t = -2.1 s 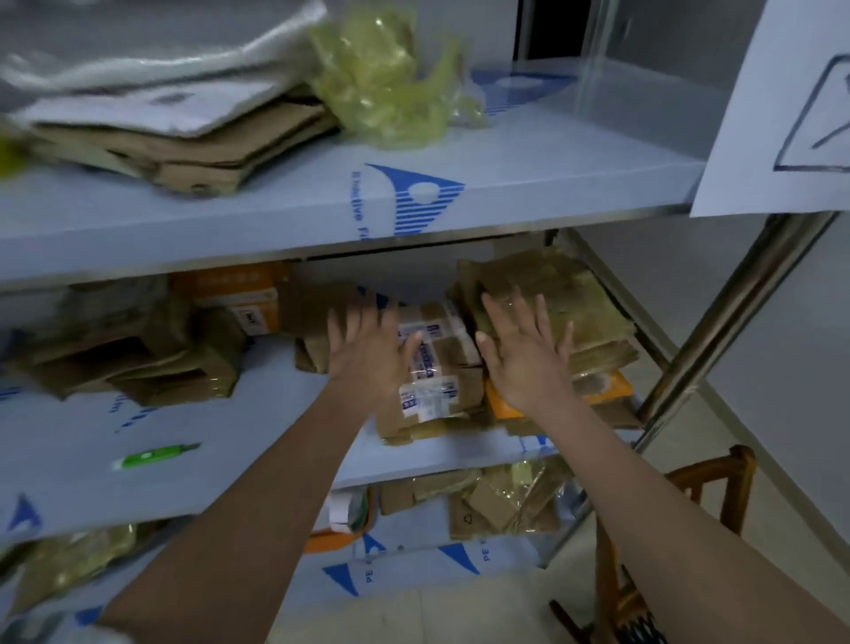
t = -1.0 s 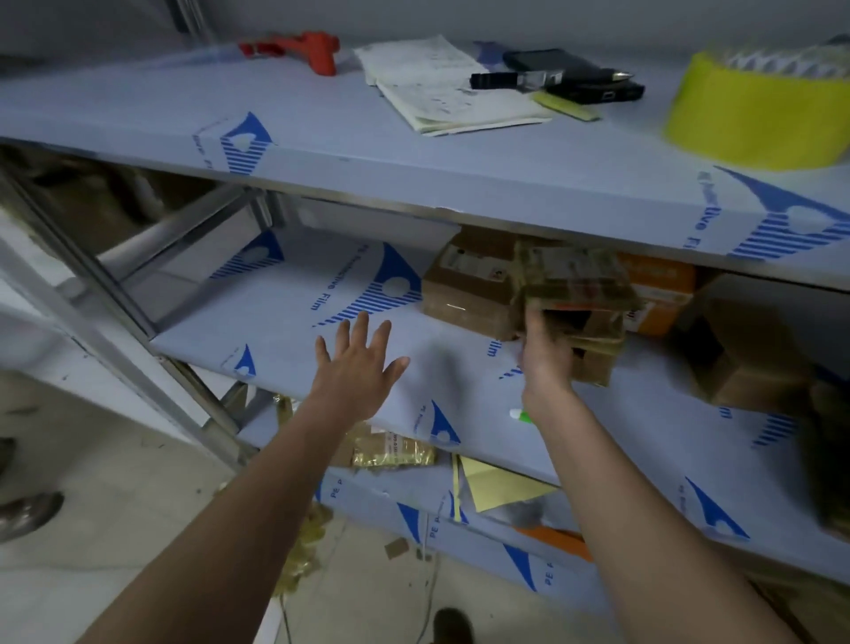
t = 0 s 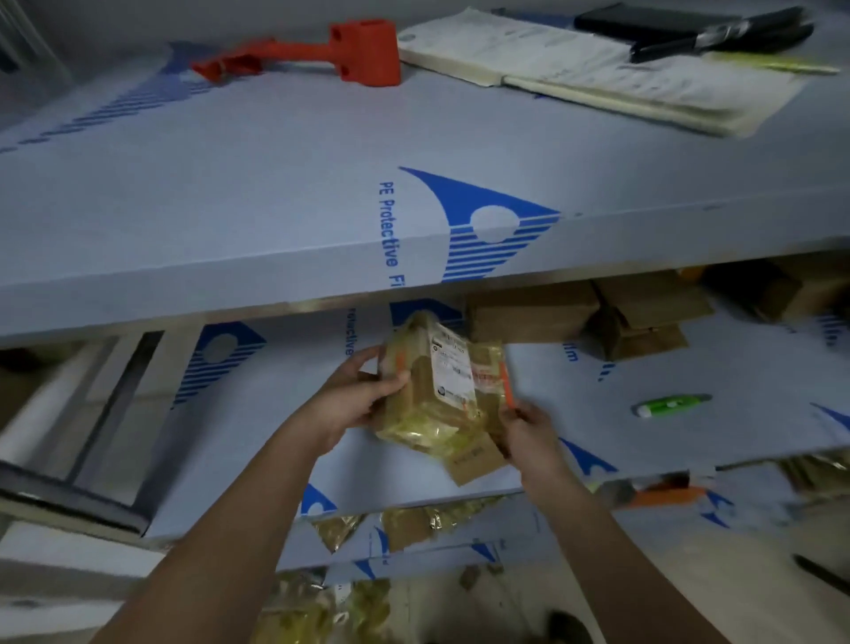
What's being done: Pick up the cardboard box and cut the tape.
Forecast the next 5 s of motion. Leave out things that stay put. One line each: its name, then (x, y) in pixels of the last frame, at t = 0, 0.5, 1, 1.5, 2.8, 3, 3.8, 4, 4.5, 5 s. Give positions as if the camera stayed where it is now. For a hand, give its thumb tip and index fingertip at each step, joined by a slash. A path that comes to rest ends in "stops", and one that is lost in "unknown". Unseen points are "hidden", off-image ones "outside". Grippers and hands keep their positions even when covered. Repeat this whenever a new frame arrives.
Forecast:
small cardboard box with yellow tape: (441, 390) (460, 407) (463, 410) (463, 417) (457, 420) (456, 421) (456, 420) (457, 419) (465, 419) (466, 408)
green utility knife: (671, 405) (671, 405) (576, 398) (515, 355) (477, 355) (469, 358) (467, 389) (496, 411) (521, 441) (546, 445)
left hand: (408, 372)/(396, 353) (465, 394)/(420, 333) (462, 392)/(416, 334) (459, 401)/(406, 347) (445, 399)/(422, 354) (443, 399)/(420, 355) (439, 400)/(419, 354) (439, 396)/(417, 352) (446, 401)/(426, 361) (446, 410)/(419, 349)
right hand: (504, 411)/(490, 412) (597, 404)/(600, 383) (571, 429)/(557, 405) (487, 390)/(493, 337) (464, 341)/(459, 353) (455, 344)/(454, 357) (446, 380)/(457, 388) (471, 402)/(488, 417) (503, 428)/(518, 450) (537, 426)/(538, 451)

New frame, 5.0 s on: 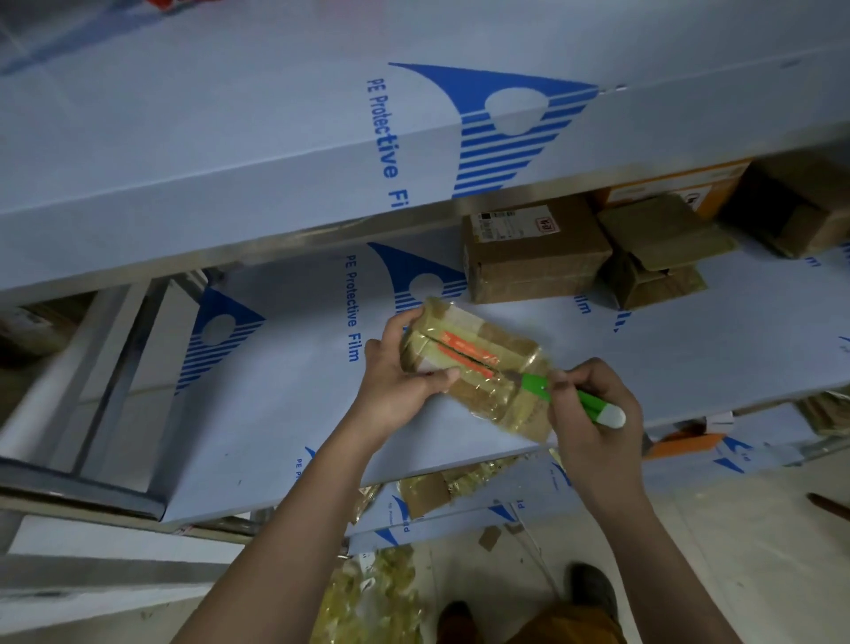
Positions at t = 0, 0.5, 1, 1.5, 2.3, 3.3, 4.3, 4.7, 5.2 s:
small cardboard box with yellow tape: (478, 368) (457, 362) (460, 362) (459, 361) (457, 364) (458, 365) (457, 365) (412, 367) (436, 383)
green utility knife: (568, 396) (596, 367) (586, 361) (553, 356) (554, 368) (554, 355) (565, 413) (587, 399) (545, 387)
left hand: (458, 370)/(425, 309) (439, 353)/(403, 308) (456, 354)/(455, 309) (477, 374)/(456, 311) (467, 378)/(457, 313) (466, 380)/(456, 313) (468, 379)/(456, 315) (445, 325)/(384, 281) (421, 334)/(358, 345)
right hand: (558, 377)/(561, 403) (590, 341)/(587, 366) (579, 348)/(569, 349) (539, 351)/(535, 340) (540, 359)/(535, 360) (540, 346)/(537, 344) (551, 403)/(550, 412) (578, 389)/(571, 384) (537, 374)/(535, 371)

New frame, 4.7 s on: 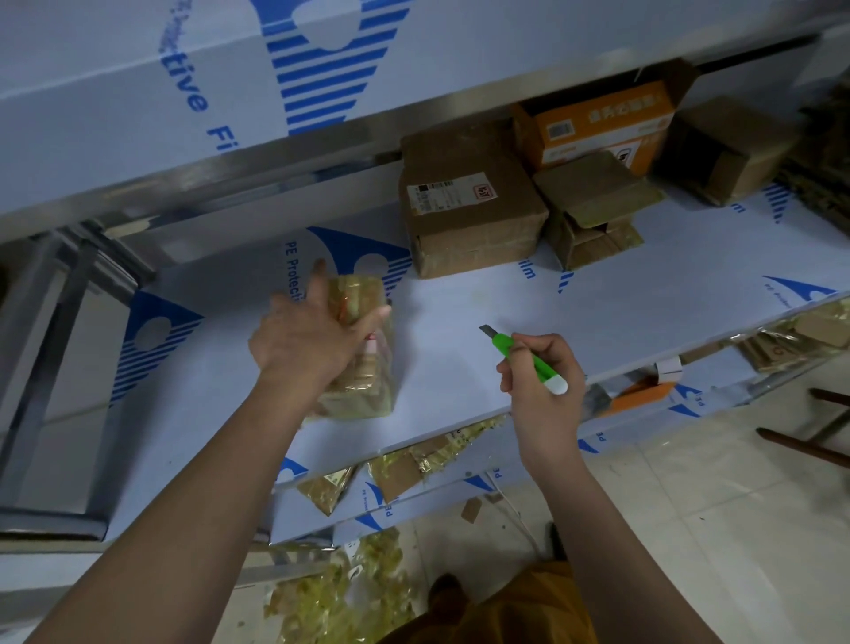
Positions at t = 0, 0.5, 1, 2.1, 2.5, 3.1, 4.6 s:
small cardboard box with yellow tape: (353, 348) (381, 362) stops
green utility knife: (527, 360) (482, 351) (466, 342) (461, 347) (467, 369) (474, 338) (466, 371)
left hand: (381, 302)/(316, 262) (359, 313)/(295, 332) (395, 348)/(367, 286) stops
right hand: (518, 350)/(510, 347) (476, 340)/(474, 338) (460, 332)/(456, 331) (459, 336)/(451, 341) (458, 357)/(453, 365) (470, 328)/(464, 329) (460, 359)/(455, 367)

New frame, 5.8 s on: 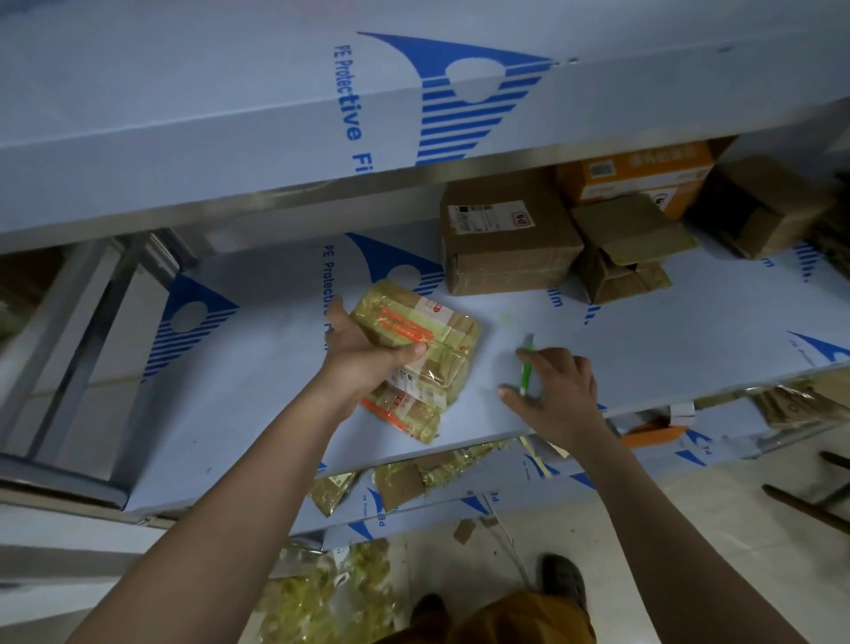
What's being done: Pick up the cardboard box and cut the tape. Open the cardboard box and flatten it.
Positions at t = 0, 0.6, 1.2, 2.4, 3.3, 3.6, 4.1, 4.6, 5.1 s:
small cardboard box with yellow tape: (414, 356) (394, 322) (403, 317) (430, 326) (457, 351) (452, 349) (447, 345) (419, 330) (402, 351)
green utility knife: (527, 368) (542, 355) stops
left hand: (425, 345)/(337, 299) (412, 320)/(394, 296) (402, 353)/(387, 297) (402, 350)/(396, 289) (442, 309)/(440, 297) (420, 315)/(422, 314) (408, 354)/(395, 286) (355, 359)/(349, 263) (369, 349)/(341, 352)
right hand: (501, 392)/(521, 356) (420, 344)/(430, 309) (406, 326)/(451, 290) (459, 322)/(480, 265) (478, 372)/(502, 347) (503, 348)/(499, 369) (500, 333)/(496, 369) (486, 369)/(479, 338) (455, 325)/(468, 322)

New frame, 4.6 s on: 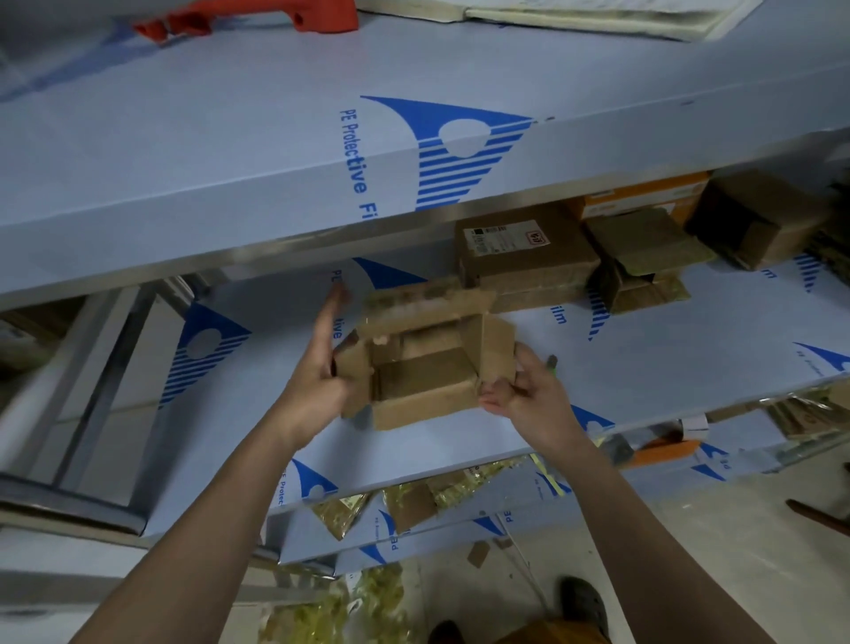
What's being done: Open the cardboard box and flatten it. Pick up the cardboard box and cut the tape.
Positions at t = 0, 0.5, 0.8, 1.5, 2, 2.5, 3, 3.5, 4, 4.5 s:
small cardboard box with yellow tape: (425, 353) (409, 373) (404, 393) (344, 383) (334, 342) (295, 335) stops
green utility knife: (550, 365) (550, 365) (550, 365) (550, 365) (550, 365) (550, 365) (550, 365) (550, 365) (545, 381) (542, 391)
brown cardboard box with white label: (526, 258) (526, 258) (526, 258) (526, 258) (526, 258) (460, 290) (433, 300) (414, 319) (427, 341) (440, 344)
left hand: (364, 382)/(356, 290) (377, 371)/(350, 375) (352, 398)/(363, 388) (402, 407)/(381, 375) (319, 399)/(337, 360) (329, 363)/(310, 345) (409, 353)/(372, 316) (351, 277)/(345, 262) (387, 291)/(351, 270) (402, 298)/(360, 267)
right hand: (492, 388)/(484, 358) (460, 345)/(473, 342) (447, 397)/(469, 365) (432, 400)/(413, 384) (496, 310)/(513, 259) (449, 355)/(444, 308) (510, 335)/(507, 285) (489, 299)/(501, 305) (481, 313)/(504, 333) (555, 367)/(539, 344)

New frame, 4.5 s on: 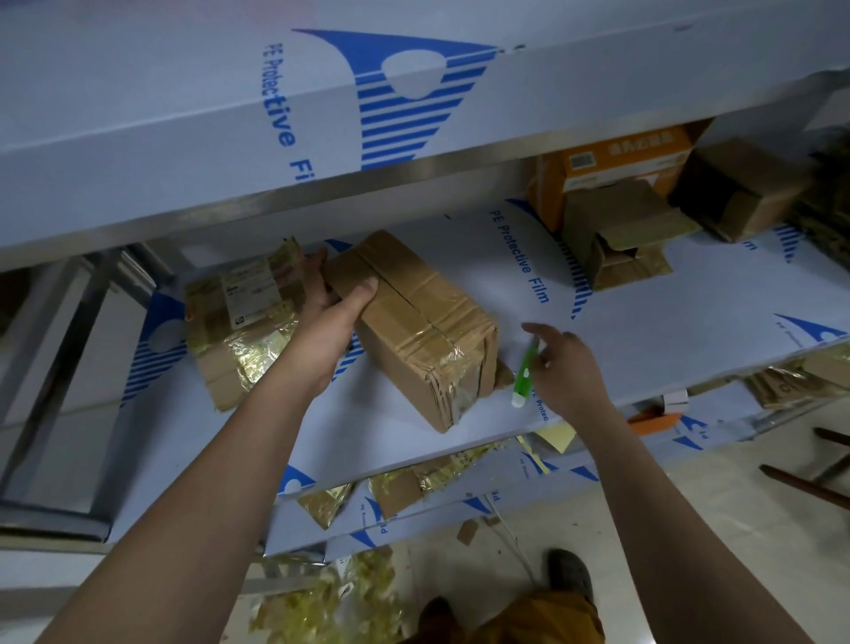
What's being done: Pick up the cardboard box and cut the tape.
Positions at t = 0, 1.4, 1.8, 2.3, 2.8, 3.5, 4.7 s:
green utility knife: (525, 373) (476, 237) (468, 242) (461, 258) (516, 337) (650, 369) (637, 362)
brown cardboard box with white label: (414, 328) (462, 324) (461, 326) (457, 328) (453, 321) (455, 326) (468, 342)
left hand: (375, 280)/(328, 248) (452, 295)/(404, 239) (452, 300)/(403, 245) (447, 301)/(399, 248) (434, 281)/(393, 238) (416, 285)/(417, 231) (477, 317)/(469, 254)
right hand: (538, 347)/(521, 324) (468, 230)/(460, 229) (463, 241)/(460, 238) (456, 254)/(453, 246) (488, 335)/(489, 338) (582, 354)/(582, 357) (569, 341)/(568, 334)

